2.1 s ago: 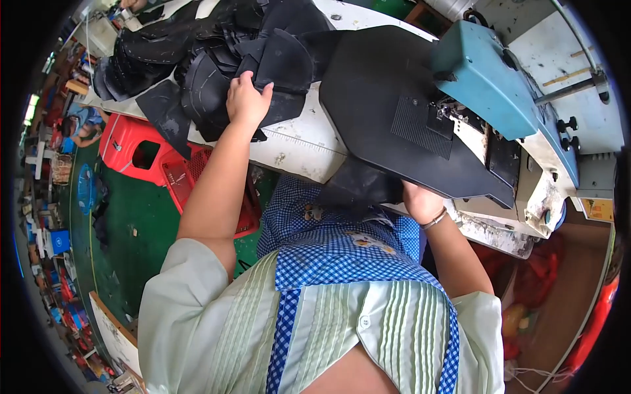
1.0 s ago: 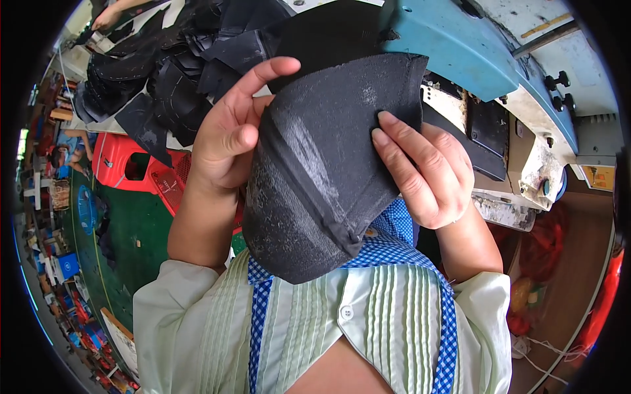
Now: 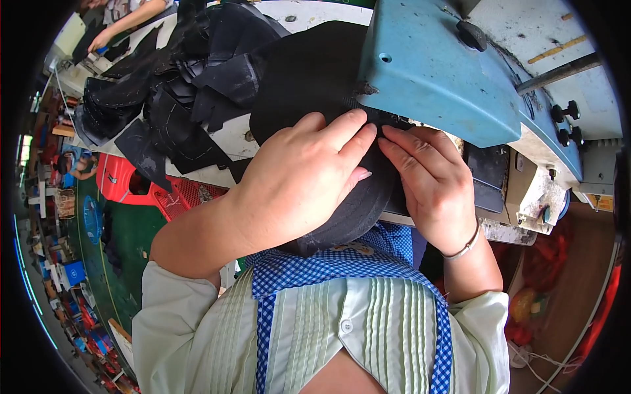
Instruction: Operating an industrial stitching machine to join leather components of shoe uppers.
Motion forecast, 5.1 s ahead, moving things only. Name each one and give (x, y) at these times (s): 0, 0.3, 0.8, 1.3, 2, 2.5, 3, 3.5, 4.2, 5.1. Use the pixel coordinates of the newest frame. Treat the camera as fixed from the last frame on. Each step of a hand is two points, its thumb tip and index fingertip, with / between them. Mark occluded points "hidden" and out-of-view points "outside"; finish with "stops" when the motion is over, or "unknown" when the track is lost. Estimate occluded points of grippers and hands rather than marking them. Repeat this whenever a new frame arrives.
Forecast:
black leather shoe upper: (340, 192) (342, 187) (351, 175) (347, 165) (339, 153) (331, 145) (330, 146) (330, 139) (326, 131) (321, 117)
left hand: (354, 172)/(366, 132) (354, 167)/(367, 125) (361, 155)/(370, 114) (359, 138)/(374, 122) (349, 148)/(365, 114) (348, 152)/(357, 113) (349, 150)/(366, 141) (355, 155)/(373, 135) (369, 152)/(376, 117) (372, 133)/(369, 94)
right hand: (403, 169)/(386, 140) (405, 163)/(386, 135) (412, 160)/(397, 135) (414, 159)/(396, 132) (412, 155)/(397, 131) (412, 154)/(397, 133) (410, 152)/(396, 131) (412, 153)/(396, 127) stops

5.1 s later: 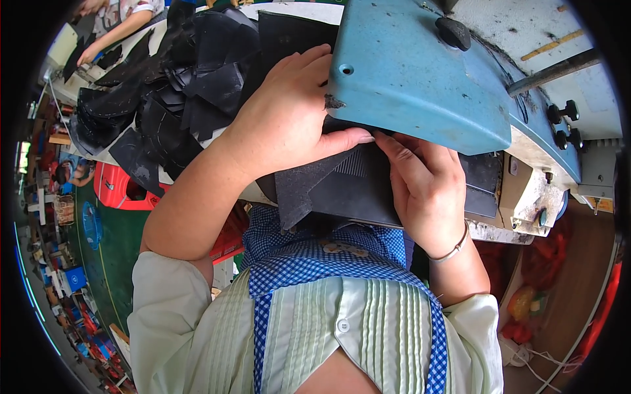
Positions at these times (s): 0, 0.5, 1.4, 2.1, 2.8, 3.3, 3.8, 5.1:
black leather shoe upper: (306, 123) (287, 145) (241, 87) (212, 79) stops
black leather shoe upper: hidden hidden (323, 206) (233, 176) (323, 204) (321, 192) (326, 181) (316, 165)
left hand: (357, 138)/(353, 98) (323, 189)/(324, 120) (239, 95)/(234, 82) (193, 172)/(174, 113) (324, 191)/(333, 144) (338, 175)/(357, 136) (341, 174)/(353, 131) (337, 144)/(348, 119)
right hand: (400, 157)/(380, 131) (412, 158)/(413, 147) (385, 193)/(372, 183) (323, 211)/(279, 222) (384, 204)/(369, 155) (392, 177)/(378, 152) stops

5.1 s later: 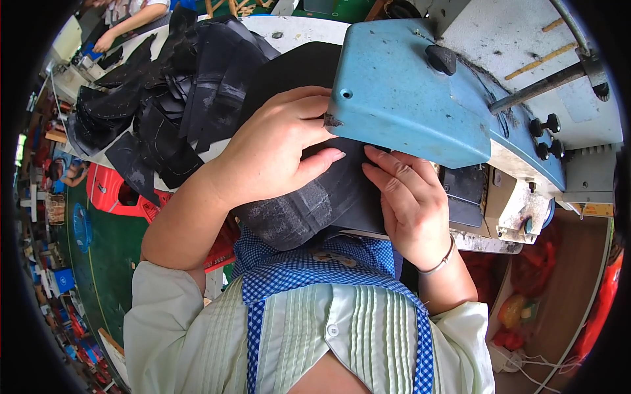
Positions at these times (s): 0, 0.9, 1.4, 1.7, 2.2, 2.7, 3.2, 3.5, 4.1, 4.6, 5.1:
black leather shoe upper: (311, 177) (304, 166) (305, 162) (308, 159) (303, 150) (300, 136) (285, 119) (290, 161) (241, 84) (233, 84) (221, 85)
black leather shoe upper: hidden hidden hidden hidden hidden hidden hidden hidden (317, 220) (221, 144) (311, 217)
left hand: (331, 157)/(342, 135) (327, 189)/(343, 154) (338, 180)/(345, 159) (343, 180)/(347, 162) (345, 178)/(351, 141) (345, 157)/(349, 123) (319, 111)/(320, 75) (292, 215)/(299, 177) (238, 90)/(222, 84) (177, 114)/(190, 83) (319, 199)/(341, 159)
right hand: (385, 188)/(371, 166) (384, 190)/(369, 166) (385, 187)/(370, 165) (389, 185)/(371, 161) (391, 179)/(370, 147) (390, 177)/(369, 145) (385, 181)/(387, 169) (350, 236)/(329, 157) (372, 210)/(362, 201) (362, 231)/(359, 254) (370, 205)/(356, 165)

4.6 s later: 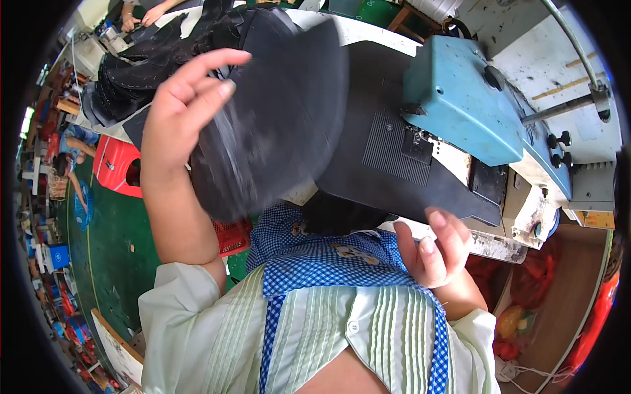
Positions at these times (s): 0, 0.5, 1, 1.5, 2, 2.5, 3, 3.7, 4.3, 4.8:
black leather shoe upper: (271, 123) (348, 204) (348, 190) (348, 177) (346, 169) (343, 162) (341, 154) (343, 147) (338, 136) (339, 120)
left hand: (229, 85)/(247, 57) (364, 186)/(389, 151) (366, 181)/(387, 140) (367, 167)/(386, 131) (372, 152)/(387, 129) (375, 146)/(394, 127) (373, 152)/(386, 135) (383, 162)/(391, 151) (386, 162)/(398, 129) (386, 134)/(394, 102)
right hand: (402, 220)/(410, 237) (409, 197)/(401, 158) (418, 180)/(407, 151) (422, 181)/(410, 154) (423, 179)/(411, 149) (425, 177)/(413, 148) (424, 176)/(412, 147) (423, 175)/(414, 150) (426, 173)/(413, 143) (428, 172)/(418, 145)

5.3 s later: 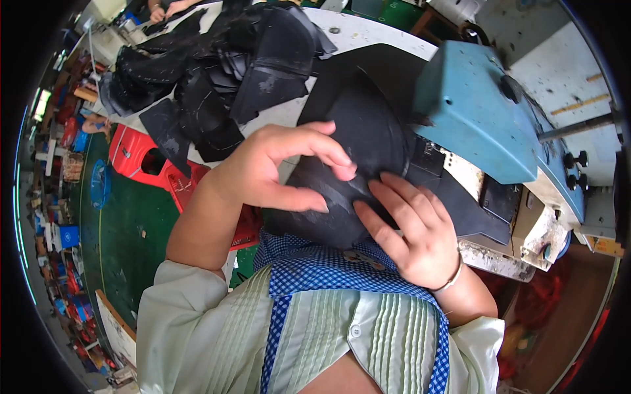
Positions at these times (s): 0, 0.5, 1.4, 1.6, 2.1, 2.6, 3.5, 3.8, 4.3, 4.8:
black leather shoe upper: (345, 167) (281, 59) (288, 70) stops
black leather shoe upper: hidden (351, 220) (318, 132) (342, 223) (378, 198) (377, 193) (375, 193) (375, 188) (374, 182) (372, 174)
left hand: (313, 190)/(335, 149) (274, 67)/(259, 59) (252, 98)/(271, 64) (292, 175)/(326, 137) (382, 200)/(408, 161) (384, 195)/(404, 160) (396, 186)/(408, 156) (385, 184)/(403, 155) (385, 177)/(406, 150) (385, 167)/(400, 142)
right hand: (378, 235)/(361, 207) (398, 227)/(385, 218) (411, 218)/(389, 265) (402, 230)/(400, 203) (419, 205)/(416, 169) (426, 199)/(421, 170) (427, 195)/(424, 170) (426, 194)/(422, 174) (428, 190)/(423, 172) (426, 195)/(426, 166)

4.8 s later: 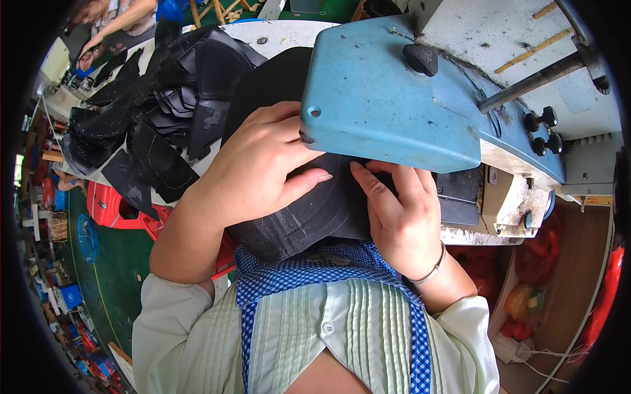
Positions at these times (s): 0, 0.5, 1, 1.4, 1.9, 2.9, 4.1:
black leather shoe upper: (304, 189) (299, 184) (293, 177) (291, 172) (292, 165) (291, 144) (252, 268)
left hand: (316, 178)/(325, 149) (315, 175)/(321, 135) (313, 178)/(327, 147) (314, 189)/(326, 164) (326, 186)/(334, 169) (332, 158)/(335, 121) (191, 246)/(224, 237)
right hand: (369, 196)/(360, 166) (376, 189)/(358, 161) (372, 188)/(361, 161) (372, 187)/(360, 161) (373, 188)/(361, 161) (371, 186)/(362, 159) (324, 273)/(312, 258)

